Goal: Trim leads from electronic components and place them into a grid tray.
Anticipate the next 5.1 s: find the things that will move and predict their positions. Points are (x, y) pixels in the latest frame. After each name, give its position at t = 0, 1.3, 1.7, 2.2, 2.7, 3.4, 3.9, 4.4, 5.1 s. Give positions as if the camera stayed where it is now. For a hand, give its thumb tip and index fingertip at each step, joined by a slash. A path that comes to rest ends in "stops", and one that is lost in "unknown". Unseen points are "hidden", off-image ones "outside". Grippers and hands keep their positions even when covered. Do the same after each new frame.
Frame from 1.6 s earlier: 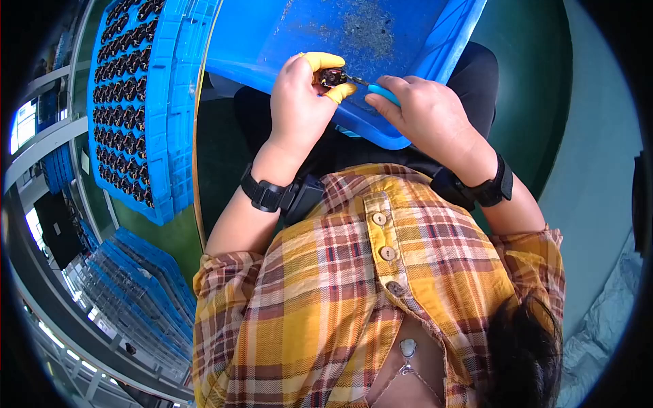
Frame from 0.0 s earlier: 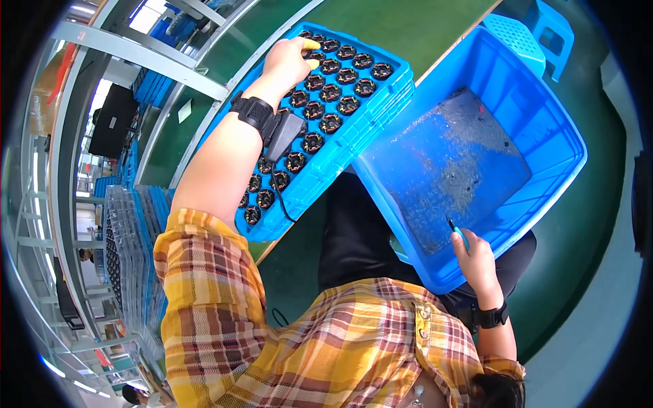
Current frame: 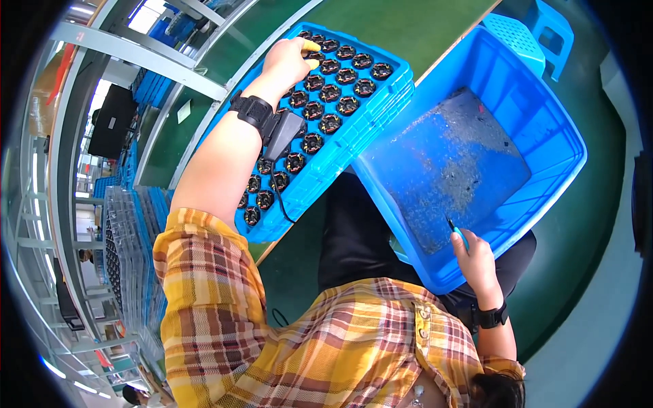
blue-handled flush cutters: (458, 234) (454, 240) (455, 240) (449, 238) (464, 215) (467, 166) (468, 166) (464, 163) (489, 213)
round black electronic component: (307, 54) (429, 223) (428, 221) (424, 223) (434, 201) (513, 267) (494, 236) (457, 219) (428, 221)
left hand: (315, 63)/(315, 48) (428, 232)/(444, 216) (429, 231)/(444, 216) (425, 233)/(438, 218) (434, 214)/(444, 190) (506, 283)/(524, 252) (492, 257)/(503, 226) (464, 239)/(467, 208) (434, 235)/(443, 207)
right hand: (453, 235)/(458, 236) (450, 252)/(465, 237) (449, 250)/(465, 240) (444, 248)/(463, 243) (458, 224)/(468, 229) (470, 183)/(472, 177) (468, 181)/(472, 177) (461, 167)/(472, 173) (510, 217)/(513, 229)

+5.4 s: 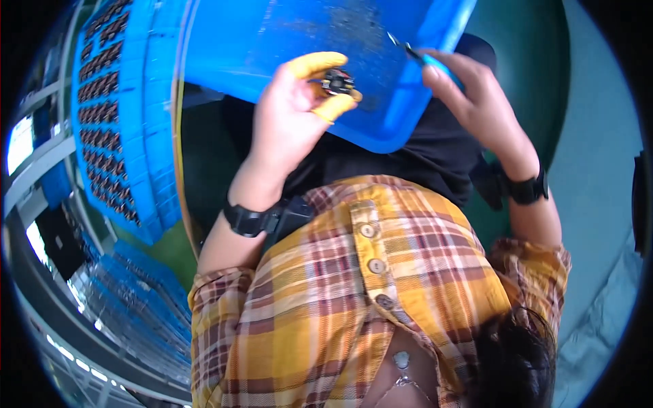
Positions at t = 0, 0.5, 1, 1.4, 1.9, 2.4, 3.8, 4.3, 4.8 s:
blue-handled flush cutters: (425, 60) (387, 88) (376, 91) (366, 82) (365, 51) (355, 67) (358, 76) hidden hidden
round black electronic component: (338, 83) (329, 81) (330, 89) (327, 81) (278, 60) (80, 86) (76, 34) hidden hidden
left hand: (351, 99)/(335, 59) (355, 100)/(334, 59) (344, 104)/(341, 71) (335, 95)/(337, 64) (297, 75)/(281, 39) (99, 72)/(82, 67) (78, 38)/(70, 43) (77, 34)/(70, 36) unknown
right hand: (420, 74)/(420, 56) (382, 107)/(390, 81) (375, 109)/(397, 93) (364, 96)/(391, 88) (357, 61)/(369, 54) (354, 75)/(361, 59) (358, 84)/(361, 65) unknown

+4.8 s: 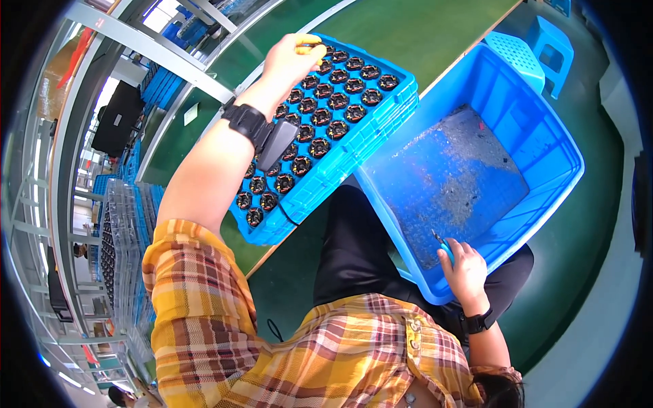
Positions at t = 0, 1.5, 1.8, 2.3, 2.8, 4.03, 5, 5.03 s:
round black electronic component: (309, 48) (427, 235) (427, 233) (429, 223) (427, 226) (428, 228) (425, 221) (425, 222)
left hand: (325, 51)/(318, 41) (429, 244)/(441, 229) (427, 241)/(441, 226) (433, 235)/(441, 216) (431, 236)/(441, 222) (434, 242)/(443, 223) (432, 237)/(438, 215) (432, 237)/(437, 215)

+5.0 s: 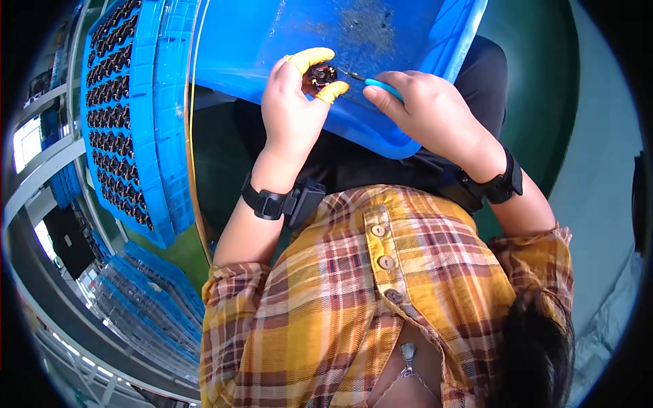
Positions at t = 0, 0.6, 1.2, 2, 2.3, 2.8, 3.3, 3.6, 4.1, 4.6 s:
blue-handled flush cutters: (371, 83) (372, 88) (375, 88) (365, 76) (365, 79) (372, 91) stops
round black electronic component: (321, 75) (325, 78) (328, 78) (118, 74) (99, 66) hidden hidden hidden hidden hidden
left hand: (346, 86)/(329, 57) (345, 86)/(330, 62) (349, 85)/(334, 63) (122, 73)/(111, 60) (104, 61)/(99, 58) (106, 59)/(101, 64) (112, 65)/(105, 60) (104, 61)/(102, 58) (107, 58)/(104, 54) (106, 69)/(97, 64)
right hand: (365, 97)/(391, 96) (366, 100)/(387, 99) (368, 102)/(385, 99) (365, 83)/(370, 67) (364, 88)/(369, 69) (369, 99)/(375, 80) (368, 105)/(374, 86) stops

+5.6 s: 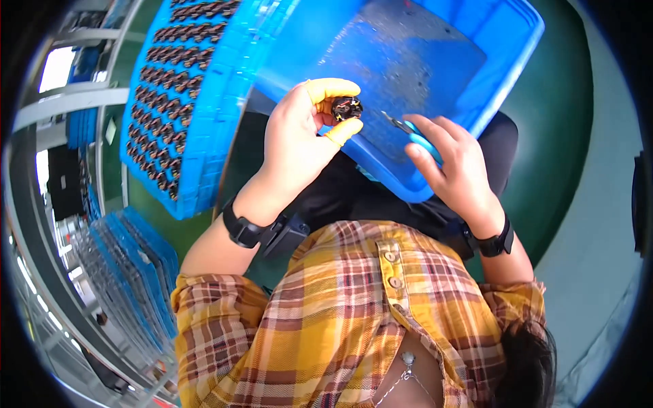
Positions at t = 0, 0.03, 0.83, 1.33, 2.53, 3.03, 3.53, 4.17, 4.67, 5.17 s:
blue-handled flush cutters: (412, 133) (415, 133) (405, 140) (412, 133) (408, 145) (408, 147) (406, 147) (412, 142) (408, 145) (404, 134)
round black electronic component: (347, 108) (354, 109) (365, 128) (364, 114) (368, 127) (368, 127) (377, 131) (374, 121) (375, 126) (366, 115)
left hand: (353, 124)/(344, 82) (358, 128)/(350, 87) (370, 139)/(378, 115) (378, 128)/(376, 97) (388, 141)/(382, 114) (383, 139)/(382, 115) (381, 138)/(388, 121) (389, 136)/(383, 107) (387, 140)/(382, 115) (380, 131)/(373, 104)
right hand: (409, 147)/(415, 121) (407, 149)/(415, 122) (404, 156)/(429, 145) (405, 145)/(419, 137) (400, 159)/(418, 152) (402, 160)/(419, 153) (400, 162)/(425, 161) (406, 152)/(421, 149) (402, 156)/(419, 154) (401, 147)/(414, 136)

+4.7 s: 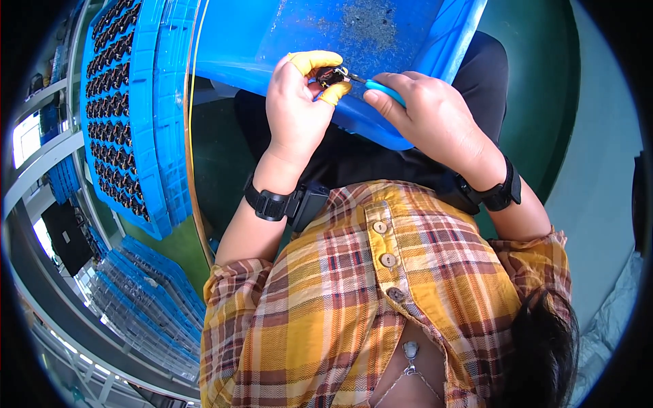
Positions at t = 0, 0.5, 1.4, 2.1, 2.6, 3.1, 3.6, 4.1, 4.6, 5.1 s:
blue-handled flush cutters: (372, 86) (365, 75) hidden (393, 89) (391, 86) (389, 82) (382, 73) (394, 87) (385, 86) (375, 85)
round black electronic component: (331, 76) (317, 67) (114, 46) hidden hidden hidden hidden hidden hidden hidden
round black electronic component: hidden hidden hidden hidden (115, 66) (84, 71) (265, 67) (337, 85) (333, 85) (318, 79)
left hand: (349, 87)/(334, 62) (338, 79)/(320, 53) (124, 37)/(114, 41) (117, 55)/(116, 43) (116, 71)/(114, 57) (91, 70)/(80, 70) (293, 88)/(252, 43) (348, 102)/(337, 64) (341, 99)/(345, 70) (340, 91)/(317, 57)
right hand: (367, 99)/(389, 92) (365, 90)/(378, 75) unknown

